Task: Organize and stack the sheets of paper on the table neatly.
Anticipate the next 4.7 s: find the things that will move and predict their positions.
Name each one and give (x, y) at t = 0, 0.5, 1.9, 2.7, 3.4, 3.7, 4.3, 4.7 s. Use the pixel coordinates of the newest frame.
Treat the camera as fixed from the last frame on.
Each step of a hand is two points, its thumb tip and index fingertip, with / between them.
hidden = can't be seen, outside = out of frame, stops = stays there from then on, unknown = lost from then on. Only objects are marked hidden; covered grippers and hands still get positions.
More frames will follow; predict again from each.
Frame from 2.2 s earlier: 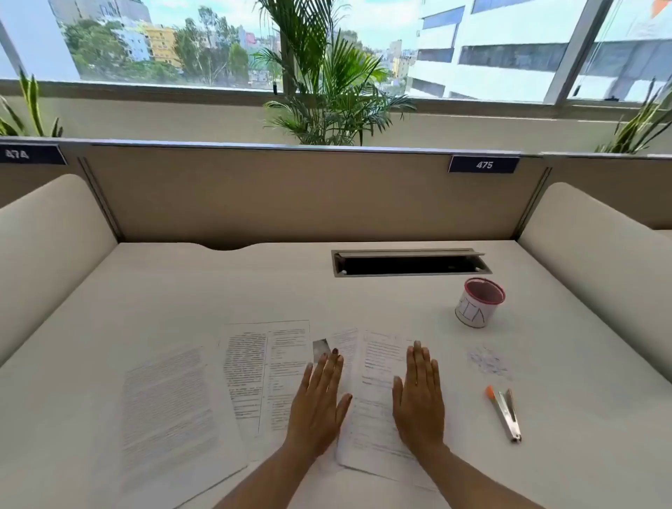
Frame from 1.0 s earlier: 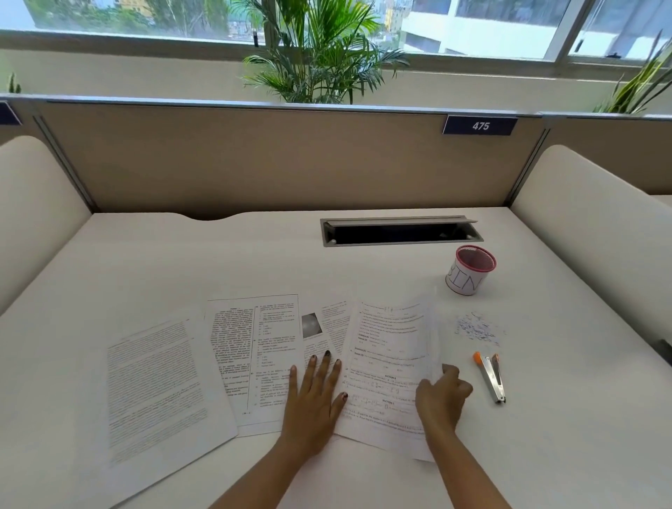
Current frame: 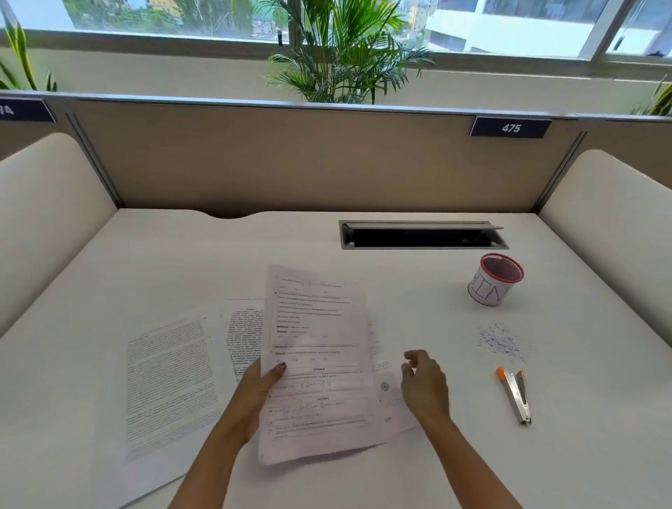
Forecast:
paper sheet with dense paragraphs: (171, 390) (171, 390) (171, 390) (171, 390) (171, 387) (185, 373) (276, 341) (300, 347)
printed worksheet with handwriting: (318, 362) (281, 359) hidden hidden hidden hidden hidden hidden
paper sheet with a photo: (384, 388) (358, 360) (290, 372) (311, 356) (333, 357) (344, 352) (347, 347) (363, 345)
left hand: (288, 363)/(291, 348) (252, 367)/(254, 350) (260, 373)/(254, 363) (242, 375)/(232, 362) (165, 422)/(96, 444) (154, 401)/(119, 401) (246, 369)/(223, 360) (258, 375)/(239, 366)
right hand: (408, 364)/(408, 357) (381, 388)/(419, 378) (344, 374)/(345, 369) (350, 363)/(351, 352) (369, 369)/(371, 360) (381, 366)/(383, 357) (349, 365)/(351, 352) (350, 357)/(348, 354)

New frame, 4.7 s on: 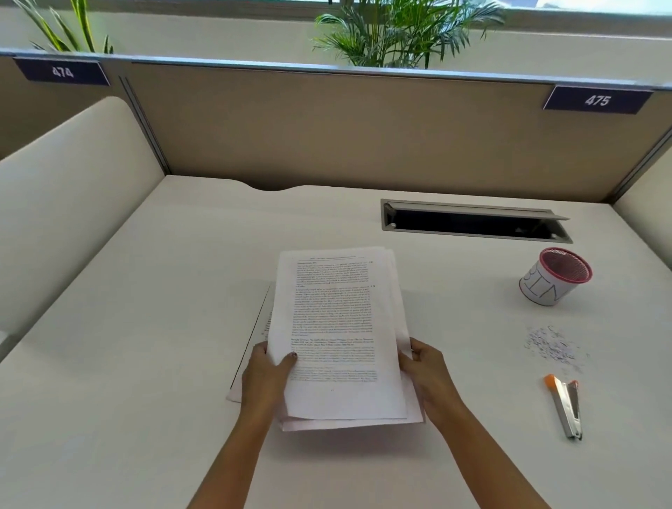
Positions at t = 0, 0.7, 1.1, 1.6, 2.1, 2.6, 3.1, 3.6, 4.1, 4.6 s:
paper sheet with dense paragraphs: (336, 331) (346, 292) (358, 304) (310, 333) (316, 343) (335, 304) (355, 287) (350, 287) (363, 281) (364, 288)
left hand: (291, 352)/(274, 341) (292, 313)/(284, 305) (300, 325)/(302, 328) (264, 313)/(262, 312) (280, 335)/(268, 328) (285, 313)/(281, 300) (299, 291)/(298, 286) (301, 305)/(298, 301) (302, 318)/(288, 307) (290, 296)/(283, 287)
right hand: (387, 346)/(384, 342) (399, 325)/(408, 317) (404, 338)/(403, 331) (349, 358)/(353, 352) (347, 366)/(370, 345) (385, 317)/(387, 307) (403, 312)/(401, 307) (402, 331)/(403, 322) (421, 321)/(426, 305) (443, 309)/(445, 296)

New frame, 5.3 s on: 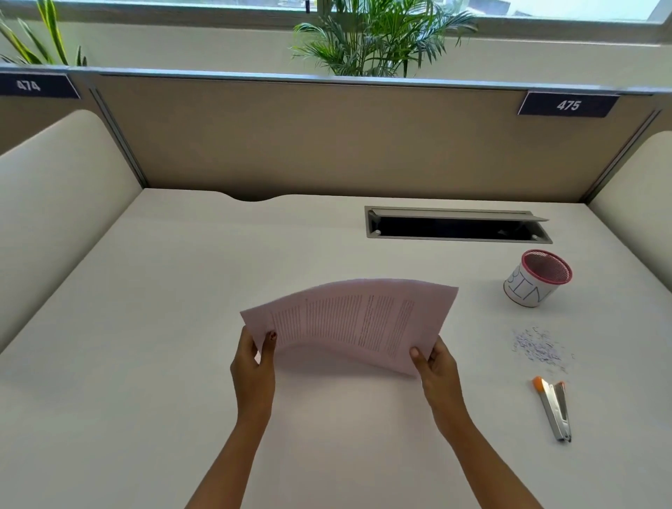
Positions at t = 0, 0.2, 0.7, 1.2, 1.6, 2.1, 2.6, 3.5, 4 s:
paper sheet with dense paragraphs: (352, 320) (352, 319) (345, 297) (363, 278) (359, 277) (353, 298) (353, 294) (343, 305) (360, 317)
left hand: (271, 333)/(263, 316) (271, 337)/(270, 326) (289, 339)/(285, 327) (280, 325)/(264, 311) (299, 302)/(294, 297) (297, 308)/(295, 298) (299, 313)/(294, 305) (300, 332)/(298, 327) (292, 322)/(290, 327)
right hand: (412, 347)/(413, 328) (410, 356)/(408, 338) (385, 342)/(387, 322) (388, 323)/(389, 310) (390, 314)/(394, 311) (398, 328)/(401, 313) (396, 329)/(400, 316) (397, 361)/(401, 350) (427, 303)/(441, 278)

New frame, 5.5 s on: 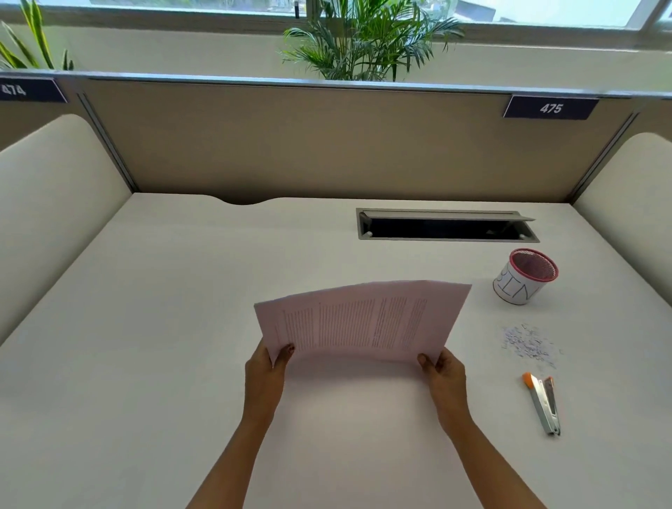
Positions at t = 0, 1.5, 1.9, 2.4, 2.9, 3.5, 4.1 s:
paper sheet with dense paragraphs: (359, 323) (305, 282) (296, 276) (299, 273) (300, 266) (301, 270) (307, 270)
metal stapler with orange tip: (543, 403) (543, 403) (543, 403) (543, 403) (543, 403) (543, 403) (546, 389)
left hand: (288, 345)/(288, 335) (346, 342)/(327, 316) (342, 335)/(319, 309) (347, 332)/(321, 305) (348, 328)/(322, 302) (351, 329)/(320, 301) (357, 328)/(334, 306)
right hand: (419, 358)/(418, 344) (368, 357)/(367, 345) (370, 361)/(369, 348) (374, 358)/(374, 344) (375, 354)/(374, 341) (390, 326)/(385, 317) (528, 384)/(556, 380)

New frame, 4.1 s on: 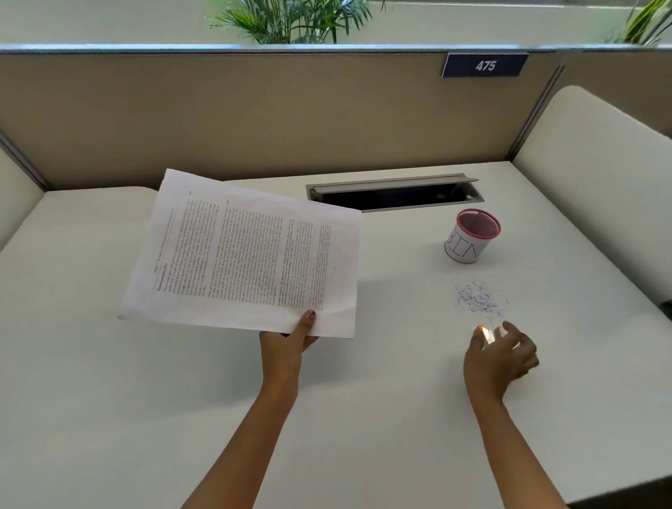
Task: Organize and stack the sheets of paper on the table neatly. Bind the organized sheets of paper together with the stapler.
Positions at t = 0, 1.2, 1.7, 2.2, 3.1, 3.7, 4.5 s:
paper sheet with dense paragraphs: (250, 257) (232, 254) (200, 248) (191, 256) (197, 256) (200, 261) (210, 267)
metal stapler with orange tip: (494, 340) (359, 351) (351, 340) (355, 338) (360, 335) (362, 334) (368, 333)
left hand: (311, 310)/(284, 290) (306, 298)/(280, 281) (298, 297)/(262, 278) (301, 302)/(256, 279) (308, 298)/(255, 279) (308, 299)/(256, 280) (312, 300)/(270, 281)
right hand: (479, 336)/(504, 329) (358, 358)/(352, 339) (358, 320)/(334, 330) (358, 311)/(338, 315) (362, 311)/(348, 305) (364, 309)/(353, 299) (364, 307)/(357, 298)

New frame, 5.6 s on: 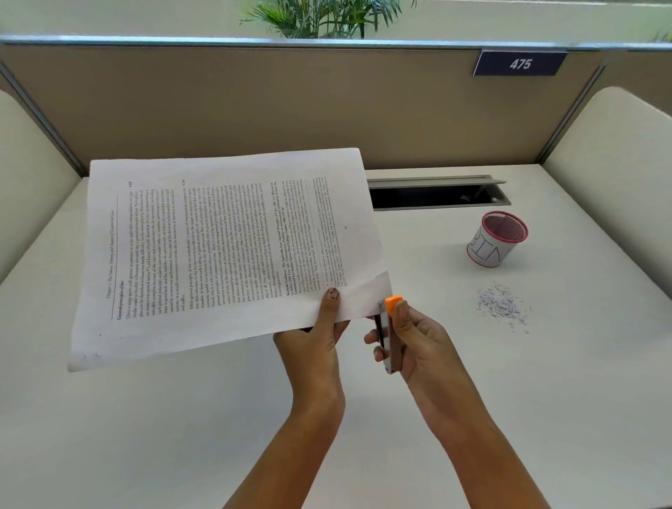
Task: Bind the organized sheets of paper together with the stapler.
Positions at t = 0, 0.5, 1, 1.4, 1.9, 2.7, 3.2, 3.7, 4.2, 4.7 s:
paper sheet with dense paragraphs: (231, 252) (230, 241) (239, 250) (243, 251) (234, 256) (259, 261) (289, 281) (244, 258) (219, 291) hidden
paper sheet with bordered columns: hidden hidden hidden hidden hidden hidden hidden (344, 332) (346, 335) (358, 346)
metal stapler with orange tip: (391, 335) (405, 332) (421, 331) (410, 342) (453, 341) (452, 345) hidden hidden hidden hidden
left hand: (330, 292)/(286, 271) (332, 291)/(290, 266) (333, 290)/(295, 268) (336, 292)/(301, 270) (327, 294)/(294, 269) (337, 298)/(315, 276) (325, 288)/(332, 283) (339, 279)/(352, 268) (345, 267)/(349, 274) (350, 257)/(344, 283)
right hand: (394, 304)/(365, 310) (406, 290)/(373, 316) (421, 299)/(401, 306) (415, 305)/(388, 318) (448, 341)/(459, 329) (415, 320)/(424, 294) (390, 297)/(387, 296) (368, 282)/(368, 281) (377, 281)/(355, 279) (375, 269)/(372, 258)

